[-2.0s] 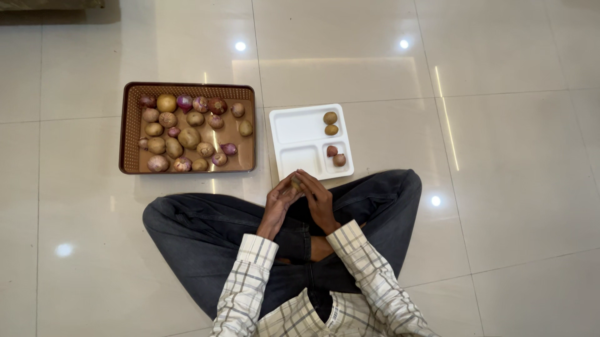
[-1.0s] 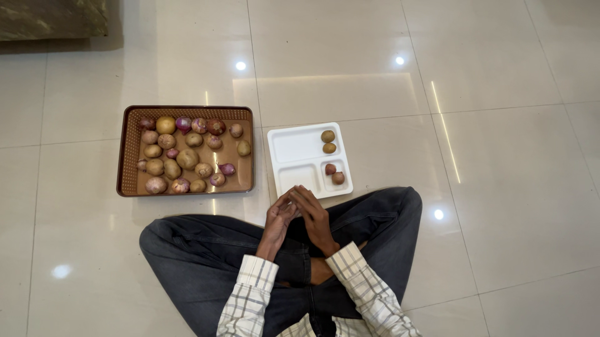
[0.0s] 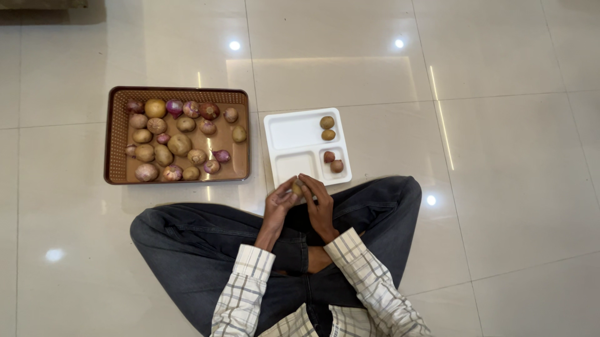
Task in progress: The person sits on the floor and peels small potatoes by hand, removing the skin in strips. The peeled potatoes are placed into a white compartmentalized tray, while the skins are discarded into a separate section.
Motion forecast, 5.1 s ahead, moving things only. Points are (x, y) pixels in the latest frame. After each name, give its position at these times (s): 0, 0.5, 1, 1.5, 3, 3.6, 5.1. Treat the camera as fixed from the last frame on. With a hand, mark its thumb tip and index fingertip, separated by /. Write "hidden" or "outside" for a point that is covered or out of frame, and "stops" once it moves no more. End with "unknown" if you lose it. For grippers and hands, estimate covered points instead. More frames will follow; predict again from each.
left hand: (296, 195)/(294, 179) (295, 193)/(293, 176) (292, 189)/(288, 174) (295, 193)/(285, 181) (303, 196)/(287, 169) (298, 193)/(297, 179) (295, 191)/(294, 177)

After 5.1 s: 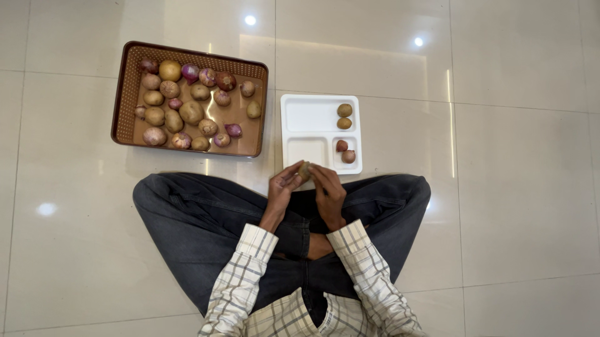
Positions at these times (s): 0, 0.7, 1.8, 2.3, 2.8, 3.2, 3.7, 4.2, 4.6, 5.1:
small grey scrubbing pad: (307, 168) (308, 169) (319, 173) (321, 169) (321, 170) (327, 170) (324, 170) (321, 169) (321, 168) (304, 171)
right hand: (313, 174)/(312, 166) (308, 176)/(309, 167) (316, 175)/(318, 163) (315, 174)/(318, 161) (316, 173)/(320, 163) (323, 170)/(327, 163) (317, 169)/(320, 161) (318, 170)/(319, 161) (318, 169)/(320, 161) (305, 178)/(306, 170)

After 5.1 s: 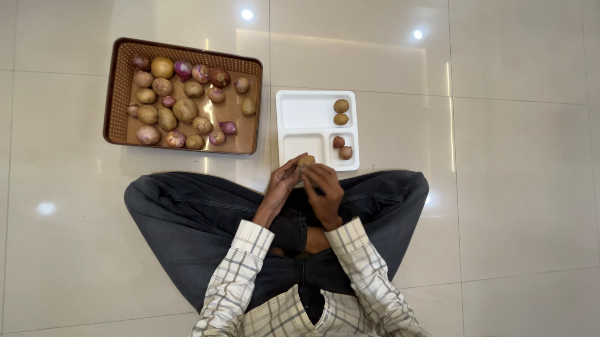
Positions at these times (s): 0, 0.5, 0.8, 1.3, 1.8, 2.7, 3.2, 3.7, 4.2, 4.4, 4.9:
right hand: (304, 176)/(305, 168) (308, 171)/(308, 164) (306, 174)/(304, 166) (315, 171)/(314, 160) (307, 174)/(305, 164) (307, 176)/(306, 167) (316, 168)/(314, 158) (305, 177)/(303, 168) (315, 169)/(314, 159) (307, 175)/(306, 166) (309, 171)/(307, 161)

